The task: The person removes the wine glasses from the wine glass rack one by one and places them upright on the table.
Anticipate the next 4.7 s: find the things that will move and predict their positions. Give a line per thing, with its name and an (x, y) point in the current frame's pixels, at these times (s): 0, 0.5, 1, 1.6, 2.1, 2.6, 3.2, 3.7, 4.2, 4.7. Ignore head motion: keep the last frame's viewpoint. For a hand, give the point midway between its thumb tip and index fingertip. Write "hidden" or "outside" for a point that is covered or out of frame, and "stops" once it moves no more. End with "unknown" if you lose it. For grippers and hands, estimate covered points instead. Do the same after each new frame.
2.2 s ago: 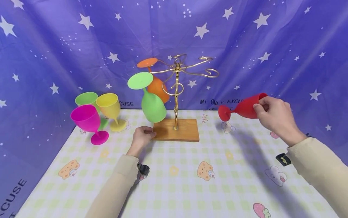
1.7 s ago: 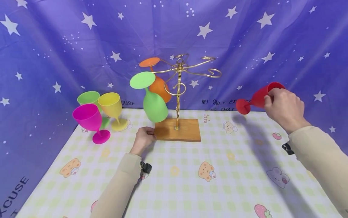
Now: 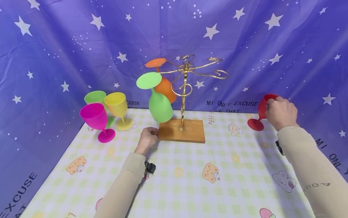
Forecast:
left hand: (163, 135) (163, 135) (163, 136) (163, 136) (163, 136) (163, 136) (163, 136) (161, 131) (151, 116) (144, 93)
right hand: (274, 107) (274, 104) (260, 106) (235, 119) (220, 128) (212, 132) (210, 135) stops

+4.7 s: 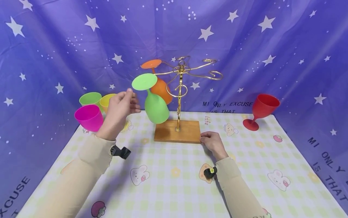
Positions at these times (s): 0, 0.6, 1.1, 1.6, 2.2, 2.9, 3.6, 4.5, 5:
green plastic wine glass: (153, 103) (154, 102) (153, 97) (153, 96) (161, 96) (162, 108) (165, 124) (176, 135) (186, 138)
left hand: (140, 94) (140, 82) (142, 74) (146, 71) (155, 71) (151, 84) (150, 107) (154, 122) (156, 129)

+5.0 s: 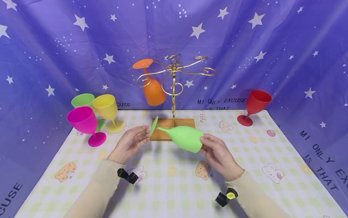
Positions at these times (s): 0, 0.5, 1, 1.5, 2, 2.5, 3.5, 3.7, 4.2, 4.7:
green plastic wine glass: (181, 136) (200, 132) (217, 130) (228, 117) (235, 109) (239, 108) (237, 107) (236, 106) (230, 105) (228, 105)
left hand: (151, 128) (152, 132) (153, 133) (154, 135) stops
right hand: (204, 137) (221, 132) (237, 127) (247, 116) (251, 106) (253, 104) (249, 106) (247, 104) (239, 102) (235, 102)

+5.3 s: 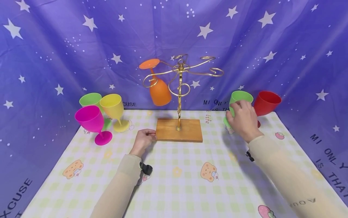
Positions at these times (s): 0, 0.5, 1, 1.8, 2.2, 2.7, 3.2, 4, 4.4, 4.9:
left hand: (160, 136) (160, 136) (160, 136) (160, 136) (160, 136) (160, 136) (159, 135) (152, 105) (147, 82) (144, 64)
right hand: (234, 108) (221, 122) (212, 130) (206, 134) stops

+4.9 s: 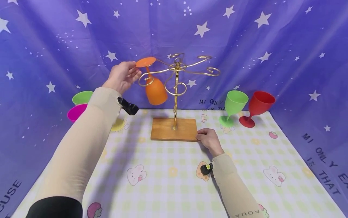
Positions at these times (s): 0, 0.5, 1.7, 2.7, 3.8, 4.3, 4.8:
orange plastic wine glass: (154, 85) (153, 84) (156, 79) (157, 86) (144, 101) (155, 116) (164, 123)
left hand: (139, 62) (142, 58) (152, 52) (149, 60) (129, 80) (137, 97) (143, 109)
right hand: (201, 135) (202, 135) (201, 135) (201, 135) (202, 135) (201, 133) (193, 125)

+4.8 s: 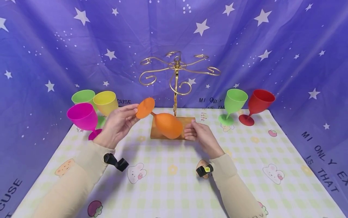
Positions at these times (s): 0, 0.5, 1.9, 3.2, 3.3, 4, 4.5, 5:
orange plastic wine glass: (164, 122) (172, 127) (214, 131) (244, 116) (246, 115) (251, 115) stops
left hand: (142, 107) (148, 119) (153, 130) (155, 134) stops
right hand: (193, 124) (194, 129) (234, 128) (263, 110) (264, 109) (263, 113) (261, 115) (258, 115)

